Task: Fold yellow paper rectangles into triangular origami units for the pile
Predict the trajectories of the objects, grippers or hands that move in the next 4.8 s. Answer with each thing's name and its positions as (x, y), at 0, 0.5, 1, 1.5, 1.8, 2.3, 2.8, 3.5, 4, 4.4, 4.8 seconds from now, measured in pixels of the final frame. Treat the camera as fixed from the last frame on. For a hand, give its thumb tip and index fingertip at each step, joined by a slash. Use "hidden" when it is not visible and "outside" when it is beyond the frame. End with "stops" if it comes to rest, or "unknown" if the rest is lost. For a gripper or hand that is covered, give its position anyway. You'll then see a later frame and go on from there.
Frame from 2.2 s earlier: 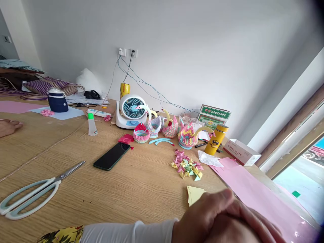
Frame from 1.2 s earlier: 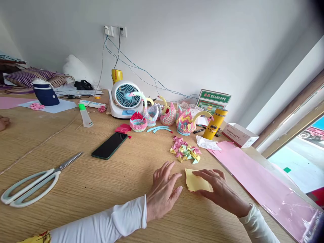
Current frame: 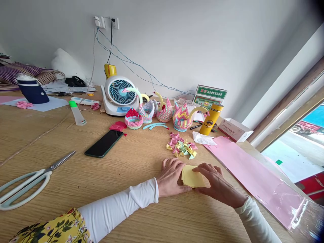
stack of yellow paper rectangles: (193, 177) (193, 176) (191, 177) (190, 177) (190, 177) (192, 177) (195, 177) (196, 177) (188, 187) stops
single yellow paper rectangle: hidden hidden hidden hidden hidden hidden hidden (195, 172) (197, 168) (183, 166) (183, 174)
left hand: (193, 192)/(188, 166) (193, 192)/(188, 167) (193, 192)/(188, 168) (192, 192)/(187, 168) (191, 192)/(187, 168) (192, 193)/(187, 168) (194, 197)/(192, 168) (193, 189)/(195, 172) (187, 171)/(190, 167) (183, 163)/(188, 172) (184, 178)/(181, 180)
right hand: (195, 187)/(192, 173) (193, 187)/(194, 174) (193, 182)/(193, 169) (195, 171)/(194, 163) (195, 175)/(194, 163) (199, 169)/(198, 161) (201, 166)/(200, 163) (203, 164)/(199, 157) (206, 161)/(204, 151) (194, 172)/(187, 172) (189, 170)/(185, 168)

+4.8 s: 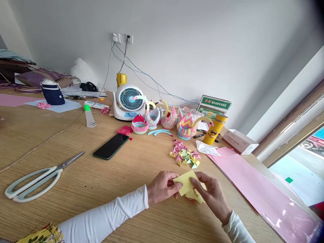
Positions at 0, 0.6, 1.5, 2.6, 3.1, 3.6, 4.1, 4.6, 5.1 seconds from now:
left hand: (187, 186)/(184, 189) (182, 179)/(185, 179) (181, 180)/(182, 184) (183, 181)/(186, 180) (184, 181)/(184, 178) (184, 181)/(183, 177) (182, 183)/(183, 186) (182, 185)/(180, 189) (181, 185)/(178, 191)
right hand: (193, 179)/(188, 176) (191, 178)/(190, 179) (192, 183)/(185, 179) (186, 181)/(185, 177) stops

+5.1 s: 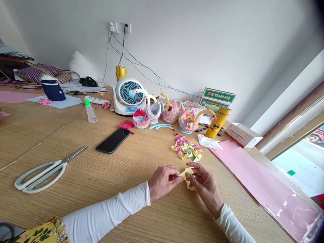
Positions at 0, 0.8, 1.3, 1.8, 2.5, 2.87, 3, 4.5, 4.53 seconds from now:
single yellow paper rectangle: (186, 173) (185, 173) (184, 177) (187, 173) (187, 173) (187, 178) (185, 171) (181, 177) (181, 177)
left hand: (183, 177)/(179, 183) (185, 177)/(177, 185) (186, 180)/(178, 187) (187, 182)/(180, 187) (187, 179)/(182, 183) (188, 182)/(181, 185) (186, 176)/(179, 181) (181, 171)/(182, 172) (181, 171)/(182, 172)
right hand: (187, 174)/(187, 165) (184, 174)/(185, 176) (184, 176)/(189, 184) (189, 171)/(195, 181) (185, 176)/(188, 183) (202, 163)/(202, 171) (196, 166)/(193, 171) (185, 172)/(184, 175) (185, 172)/(185, 175)

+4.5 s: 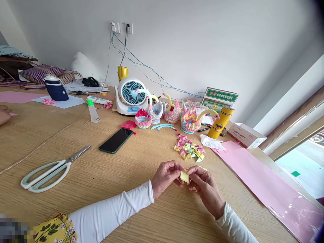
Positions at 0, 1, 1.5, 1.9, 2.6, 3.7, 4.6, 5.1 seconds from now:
single yellow paper rectangle: (184, 178) (184, 173) (186, 171) (186, 172) (186, 171) (186, 175) (185, 178) (186, 177)

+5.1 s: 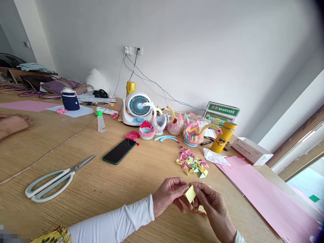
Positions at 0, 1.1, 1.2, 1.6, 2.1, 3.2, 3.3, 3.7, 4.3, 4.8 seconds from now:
single yellow paper rectangle: (190, 194) (191, 194) (191, 196) (191, 197) (187, 183) (186, 183) (186, 183) (187, 184) (189, 181) (192, 181)
left hand: (189, 186)/(191, 192) (189, 186)/(193, 191) (190, 188)/(193, 190) (193, 193)/(191, 193) (190, 188)/(183, 183) (189, 183)/(188, 197) (190, 185)/(189, 197) (190, 186)/(191, 196) (192, 188)/(188, 191) (191, 187)/(190, 189)
right hand: (196, 189)/(189, 188) (196, 189)/(189, 185) (196, 189)/(190, 185) (193, 191)/(188, 187) (194, 193)/(190, 191) (193, 191)/(192, 195) stops

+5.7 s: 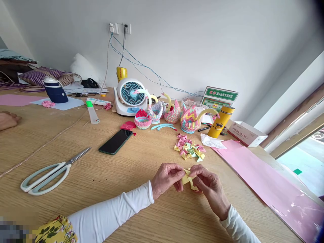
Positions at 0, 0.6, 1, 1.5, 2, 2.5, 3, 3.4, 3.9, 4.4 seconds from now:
single yellow paper rectangle: (186, 177) (186, 179) (187, 177) (187, 178) (189, 178) (189, 177) (189, 171) stops
left hand: (188, 172)/(187, 178) (190, 175)/(187, 179) (188, 174)/(190, 176) (189, 175)/(186, 175) (189, 175)/(186, 175) (189, 174)/(188, 173) (186, 170)/(183, 169) (188, 174)/(186, 171) (189, 175)/(186, 171) (189, 175)/(186, 175)

